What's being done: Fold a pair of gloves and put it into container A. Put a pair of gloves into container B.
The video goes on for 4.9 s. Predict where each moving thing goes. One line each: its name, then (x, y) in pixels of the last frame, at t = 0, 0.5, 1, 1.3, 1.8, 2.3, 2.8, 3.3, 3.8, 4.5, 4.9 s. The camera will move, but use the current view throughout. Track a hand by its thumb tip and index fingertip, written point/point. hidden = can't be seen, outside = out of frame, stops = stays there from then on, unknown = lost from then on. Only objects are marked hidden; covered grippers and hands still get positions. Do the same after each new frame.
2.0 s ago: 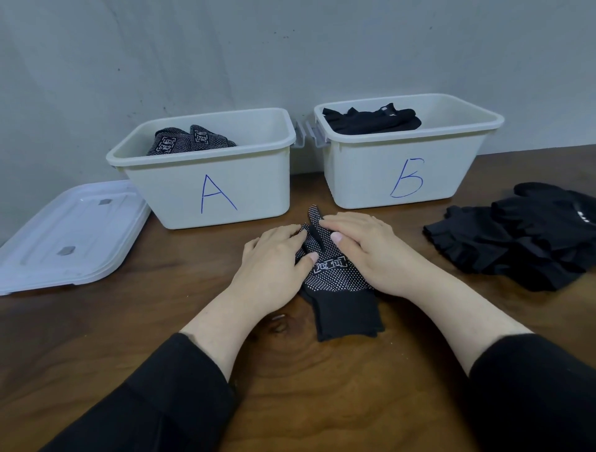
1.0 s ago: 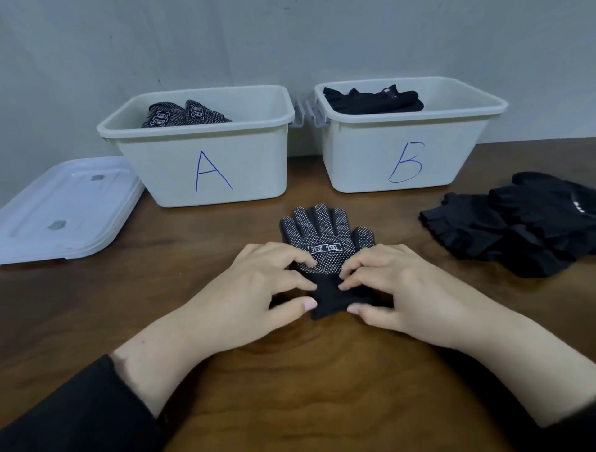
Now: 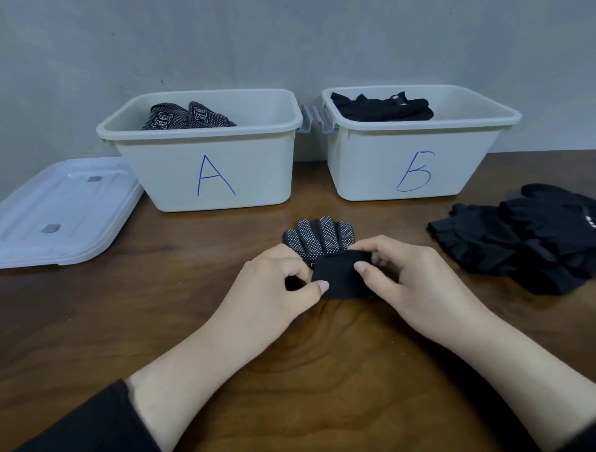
pair of black gloves with white dots: (331, 260) (331, 260) (328, 258) (335, 275) (345, 266) (343, 270) (310, 244) (306, 147) (163, 79) (153, 111) (153, 111)
left hand: (327, 284)/(305, 300) (318, 286)/(329, 267) (323, 282)/(329, 271) (315, 274)/(325, 254) (328, 254)/(333, 246) (313, 252)/(305, 237) (287, 206)/(299, 204) (181, 127)/(190, 149) (109, 123)/(107, 96) (102, 99)/(117, 90) (323, 225)/(333, 217)
right hand: (357, 267)/(345, 253) (351, 294)/(336, 270) (356, 273)/(346, 269) (352, 270)/(344, 262) (344, 246)/(346, 245) (325, 256)/(325, 250) (307, 226)/(310, 202) (304, 124)/(286, 125) (155, 63)/(160, 68) (148, 45)/(149, 38) (364, 258)/(357, 248)

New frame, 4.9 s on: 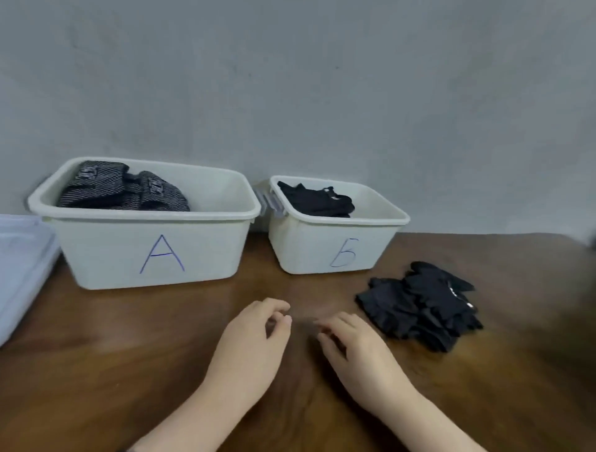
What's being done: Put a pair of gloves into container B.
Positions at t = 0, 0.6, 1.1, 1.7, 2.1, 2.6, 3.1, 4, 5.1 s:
black fingerless glove: hidden (454, 296) (447, 296) (405, 322) (291, 347) (312, 334) stops
black fingerless glove: hidden hidden hidden hidden (442, 316) (442, 316) (423, 310) (394, 273) (303, 330)
left hand: (286, 308)/(293, 299) (367, 318)/(368, 301) (414, 329)/(408, 305) (375, 298)/(383, 290) (268, 305)/(247, 300) (312, 345)/(295, 308) (348, 334)/(330, 311) (268, 300)/(274, 297) (292, 339)/(282, 315)
right hand: (318, 335)/(310, 324) (430, 300)/(422, 289) (468, 296)/(455, 287) (423, 276)/(401, 286) (327, 317)/(335, 280) (335, 334)/(324, 325) (420, 298)/(428, 294) (400, 245)/(394, 224) (332, 323)/(334, 298)

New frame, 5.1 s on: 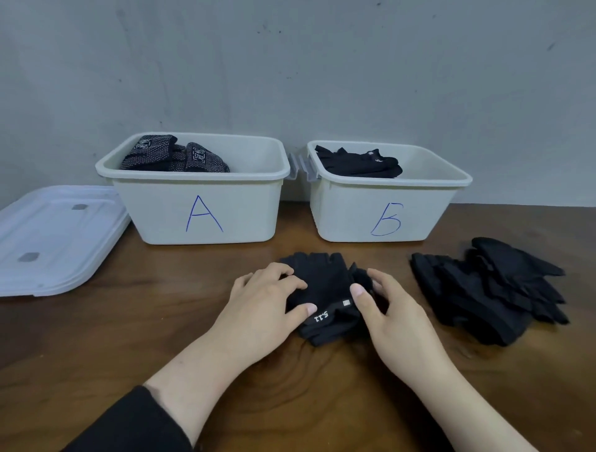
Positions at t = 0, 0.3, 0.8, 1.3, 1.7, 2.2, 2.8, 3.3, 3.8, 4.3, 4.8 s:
black fingerless glove: (328, 335) (331, 335) (342, 312) (392, 296) (446, 133) hidden hidden hidden hidden hidden hidden
black fingerless glove: (324, 291) (330, 288) (344, 258) (359, 254) (435, 96) (356, 158) (338, 167) (359, 160) stops
black fingerless glove: hidden hidden hidden hidden hidden hidden hidden (479, 305) (479, 305) (510, 278) (458, 275)
left hand: (313, 299)/(308, 277) (316, 300)/(314, 262) (328, 276)/(310, 234) (331, 264)/(335, 216) (317, 177)/(316, 160) (328, 190)/(327, 172) (328, 197)/(327, 180) (407, 279)/(412, 262) (464, 333)/(459, 285) (463, 331)/(457, 285) (370, 266)/(375, 252)
right hand: (354, 286)/(363, 264) (341, 278)/(363, 246) (364, 273)/(383, 230) (380, 250)/(371, 227) (462, 84)/(459, 70) (360, 138)/(361, 132) (334, 162)/(331, 164) (439, 198)/(431, 211) (468, 318)/(465, 286) (547, 267)/(530, 260) (496, 221)/(480, 234)

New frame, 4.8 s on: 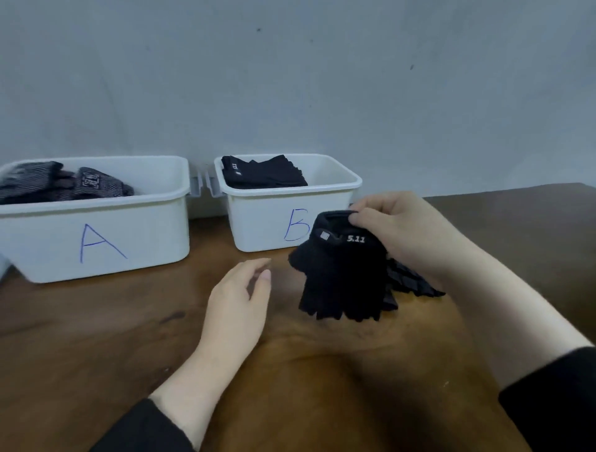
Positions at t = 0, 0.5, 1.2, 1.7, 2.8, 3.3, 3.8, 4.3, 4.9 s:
black fingerless glove: (343, 267) (242, 299) (243, 304) (243, 304) (243, 304) (243, 304) (243, 304) (248, 341) (215, 321)
black fingerless glove: (346, 274) (346, 274) (334, 277) (316, 286) (235, 256) (240, 293) (245, 300) (247, 292) (256, 304)
left hand: (265, 271)/(272, 256) (169, 299)/(186, 294) (245, 339)/(257, 324) (240, 331)/(249, 320) (170, 293)/(187, 282) (186, 300)/(195, 286) (200, 292)/(189, 274) (234, 301)/(206, 258) (235, 273)/(240, 274)
right hand: (352, 216)/(344, 229) (235, 359)/(230, 319) (330, 304)/(328, 293) (335, 296)/(358, 287) (238, 265)/(229, 249) (227, 330)/(220, 306) (283, 270)/(281, 274) (271, 284)/(267, 247) (269, 275)/(262, 243)

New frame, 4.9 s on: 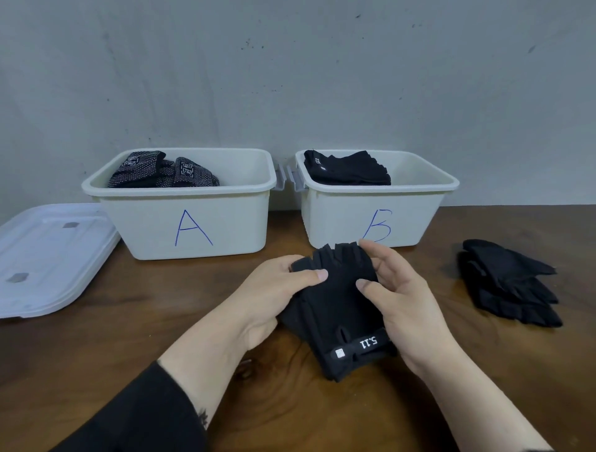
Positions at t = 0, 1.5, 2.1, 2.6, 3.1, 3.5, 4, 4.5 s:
black fingerless glove: (300, 319) (348, 170) (343, 175) (346, 170) (346, 170) (346, 170) hidden hidden
black fingerless glove: (343, 308) (340, 157) (336, 162) (344, 158) stops
black fingerless glove: (508, 264) (508, 264) (508, 264) (508, 264) (506, 259) (443, 273) (437, 276) (420, 280)
left hand: (328, 274)/(329, 274) (308, 166)/(316, 142) (309, 166)/(317, 162) (415, 290)/(419, 281) (427, 293)/(428, 281) (421, 284)/(427, 250) (418, 295)/(409, 289) (377, 294)/(385, 264)
right hand: (361, 280)/(357, 245) (353, 131)/(359, 124) (338, 134)/(334, 146) (463, 284)/(456, 277) (494, 274)/(490, 271) (473, 292)/(456, 286) (475, 290)/(472, 279) (452, 316)/(446, 295)

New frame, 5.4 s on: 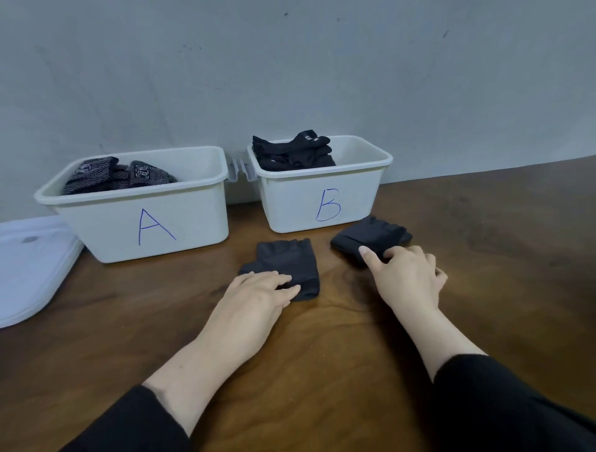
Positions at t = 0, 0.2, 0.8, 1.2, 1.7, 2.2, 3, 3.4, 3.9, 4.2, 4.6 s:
black fingerless glove: (284, 267) (280, 279) (280, 279) (280, 279) (280, 279) (280, 279) (281, 298) (289, 285) (295, 211) (289, 122) (292, 151)
black fingerless glove: (370, 239) (369, 238) (315, 256) (276, 237) (274, 226) (283, 258) (289, 258) (300, 243) (302, 192) (296, 109) (297, 143)
left hand: (282, 297)/(300, 287) (283, 293)/(302, 274) (289, 254)/(272, 204) (256, 214)/(264, 224) (221, 240)/(231, 238) (249, 252)/(244, 241) (266, 258)/(264, 223) (267, 236)/(250, 215) (256, 196)/(248, 177) (257, 105)/(247, 92) (281, 132)/(283, 138)
right hand: (366, 244)/(385, 257) (367, 242)/(379, 252) (325, 241)/(314, 239) (306, 226)/(297, 216) (291, 233)/(283, 219) (284, 297)/(276, 268) (295, 263)/(312, 232) (309, 225)/(302, 221) (333, 185)/(333, 163) (330, 114)/(333, 99) (303, 121)/(300, 112)

